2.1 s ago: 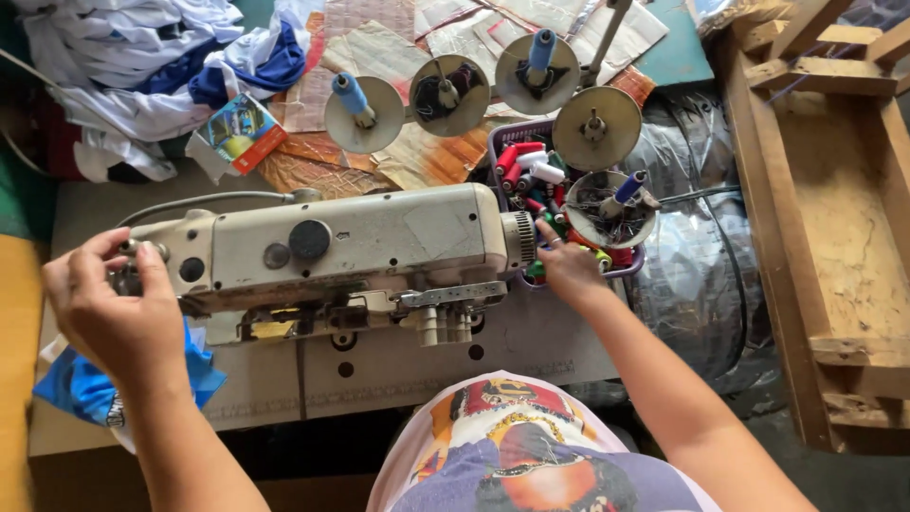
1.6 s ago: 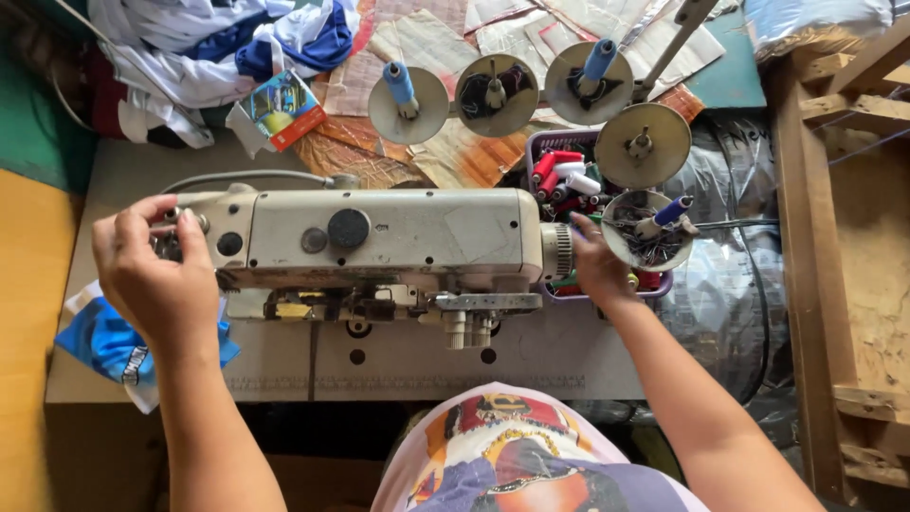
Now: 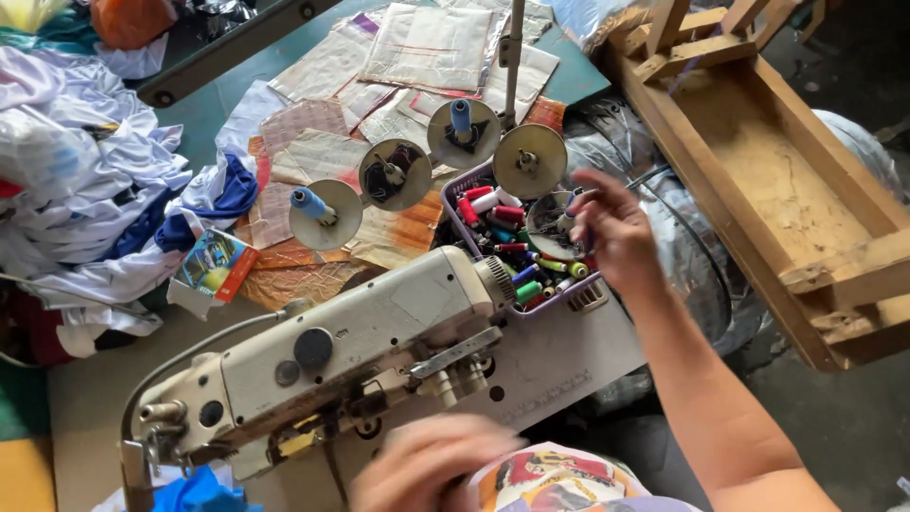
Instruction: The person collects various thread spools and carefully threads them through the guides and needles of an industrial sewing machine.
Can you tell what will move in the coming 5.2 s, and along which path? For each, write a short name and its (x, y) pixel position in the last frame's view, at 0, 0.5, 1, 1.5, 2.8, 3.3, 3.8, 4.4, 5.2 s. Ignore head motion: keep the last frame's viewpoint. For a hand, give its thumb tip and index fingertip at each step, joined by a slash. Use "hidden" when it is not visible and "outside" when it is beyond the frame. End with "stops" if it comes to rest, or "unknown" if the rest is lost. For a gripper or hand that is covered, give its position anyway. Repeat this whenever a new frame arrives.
dark blue thread spool: (574, 203) (584, 198) (544, 264) (543, 271) hidden hidden hidden hidden hidden
left hand: (558, 467)/(580, 418) (632, 237)/(654, 243) (568, 378)/(580, 398) unknown
right hand: (587, 212)/(584, 179) (591, 233)/(586, 209) (564, 250)/(550, 240) (647, 352)/(629, 324) outside outside outside outside outside

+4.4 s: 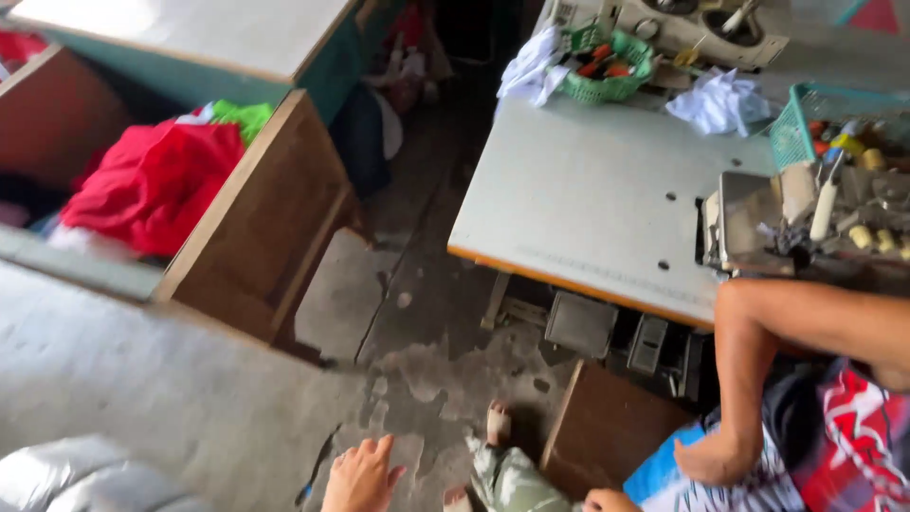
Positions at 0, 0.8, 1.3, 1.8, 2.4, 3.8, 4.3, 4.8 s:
light blue thread spool: hidden (824, 91) (826, 161) (889, 68) (416, 217) (248, 72) (264, 161) (270, 409)
left hand: (403, 469)/(388, 442) (475, 226)/(472, 211) unknown
right hand: (585, 510)/outside (727, 138)/(726, 142) (831, 160)/(861, 162) (887, 76)/outside (425, 237)/(406, 239) (593, 143)/(573, 135) unknown

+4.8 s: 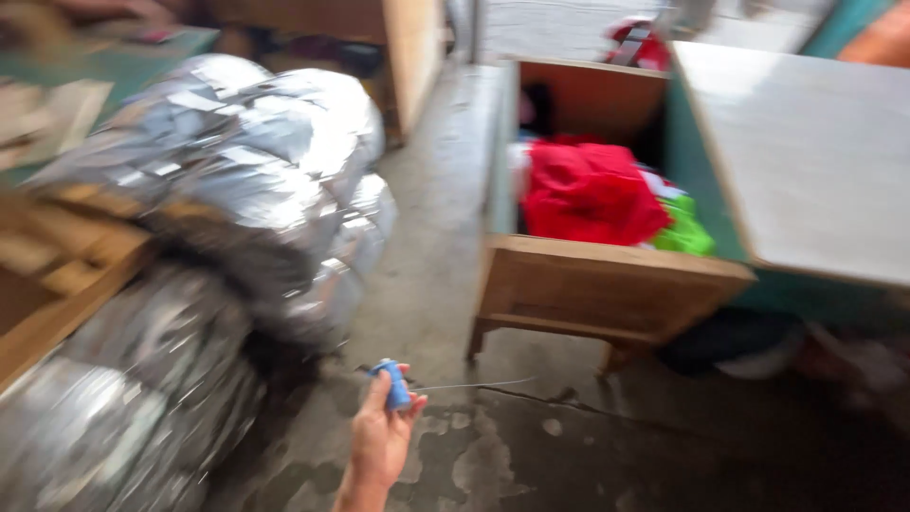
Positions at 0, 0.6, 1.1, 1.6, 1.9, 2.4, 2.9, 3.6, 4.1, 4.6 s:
light blue thread spool: (391, 384) outside outside outside outside outside outside outside outside outside
left hand: (383, 376)/(403, 370) outside outside outside outside outside outside outside outside outside
right hand: (637, 502)/(655, 509) outside outside outside outside outside outside outside outside outside

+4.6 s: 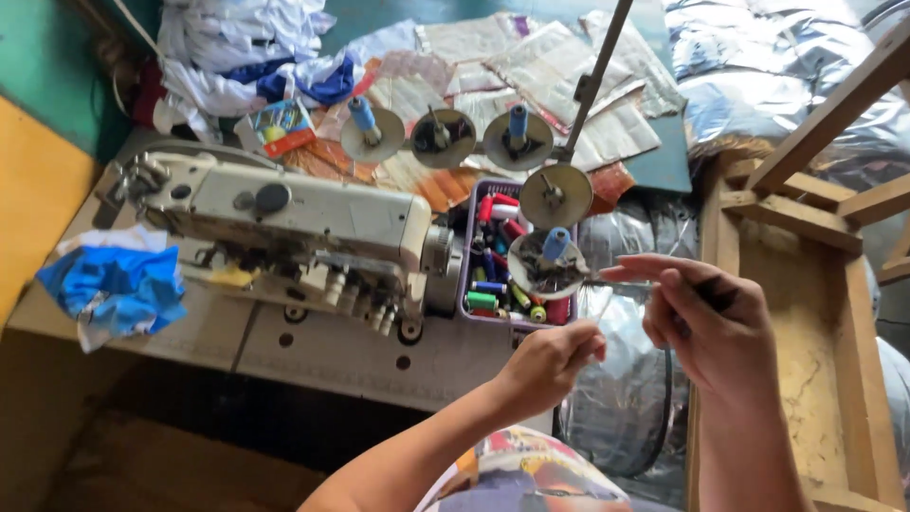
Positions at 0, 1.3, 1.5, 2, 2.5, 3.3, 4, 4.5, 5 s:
black thread snips: (710, 294) (746, 319) (752, 324) (635, 339) (619, 359) (599, 384) (563, 348) (525, 322) (551, 238)
left hand: (599, 342)/(596, 358) (646, 321)/(657, 328) (628, 274)/(609, 285) (590, 278)/(579, 273) (574, 253)/(554, 253) (566, 276)/(575, 259) (528, 348)/(548, 310) (442, 346)/(457, 339) (272, 398)/(280, 382)
right hand: (667, 274)/(628, 257) (696, 356)/(680, 363) (702, 271)/(732, 260) (589, 299)/(595, 310) (547, 398)/(577, 376) (550, 361)/(552, 363) (552, 351)/(562, 329) (509, 320)/(516, 296) (526, 73)/(533, 46)

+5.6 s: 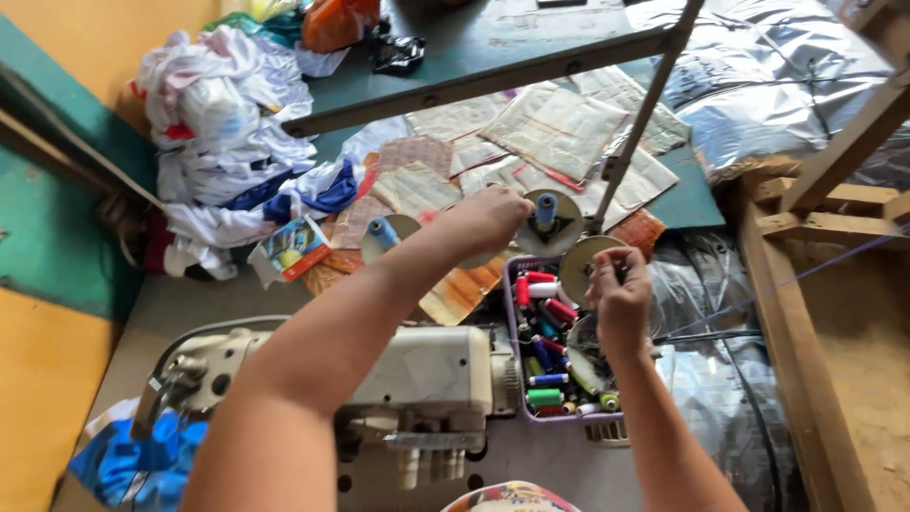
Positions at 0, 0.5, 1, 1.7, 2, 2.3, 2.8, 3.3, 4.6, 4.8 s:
black thread snips: (620, 270) (610, 263) (596, 277) (629, 234) (647, 211) (636, 219) (620, 232) (604, 243) (546, 278) (529, 288)
left hand: (515, 233)/(518, 224) (561, 206)/(560, 211) (564, 248)/(585, 223) (580, 194)/(581, 206) (588, 205)/(587, 218) (584, 191)/(582, 207) (580, 204)/(583, 207) (569, 195)/(564, 197) (504, 285)/(509, 227) (408, 230)/(420, 225)
right hand: (606, 256)/(599, 260) (595, 245)/(591, 249) (588, 253)/(583, 255) (587, 256)/(582, 262) (617, 189)/(621, 187) (578, 209)/(583, 205) (562, 253)/(583, 235) (564, 241)/(569, 242) (541, 286)/(542, 260) (507, 289)/(504, 271)

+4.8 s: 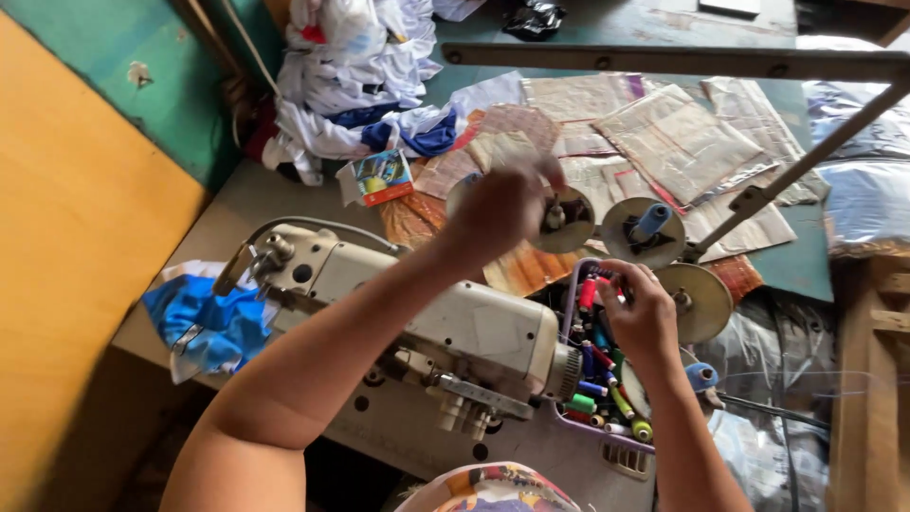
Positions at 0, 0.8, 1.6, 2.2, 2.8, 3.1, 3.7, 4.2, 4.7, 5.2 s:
black thread snips: (621, 289) (543, 171) (583, 153) (548, 197) (527, 188) (542, 131) (515, 142) (526, 154) (504, 211) (486, 189)
left hand: (530, 190)/(544, 188) (501, 194)/(506, 194) (523, 180)/(528, 188) (516, 179)/(522, 184) (501, 107)/(508, 118) (492, 116)/(491, 140) (482, 124)/(486, 129) (486, 127)/(489, 127) (460, 173)/(445, 159) (458, 196)/(461, 158)
right hand: (597, 283)/(600, 263) (516, 165)/(508, 157) (559, 141)/(553, 140) (514, 186)/(522, 167) (512, 162)/(506, 167) (513, 107)/(519, 95) (496, 131)/(494, 130) (492, 144)/(496, 144) (476, 214)/(477, 212) (482, 193)/(475, 172)

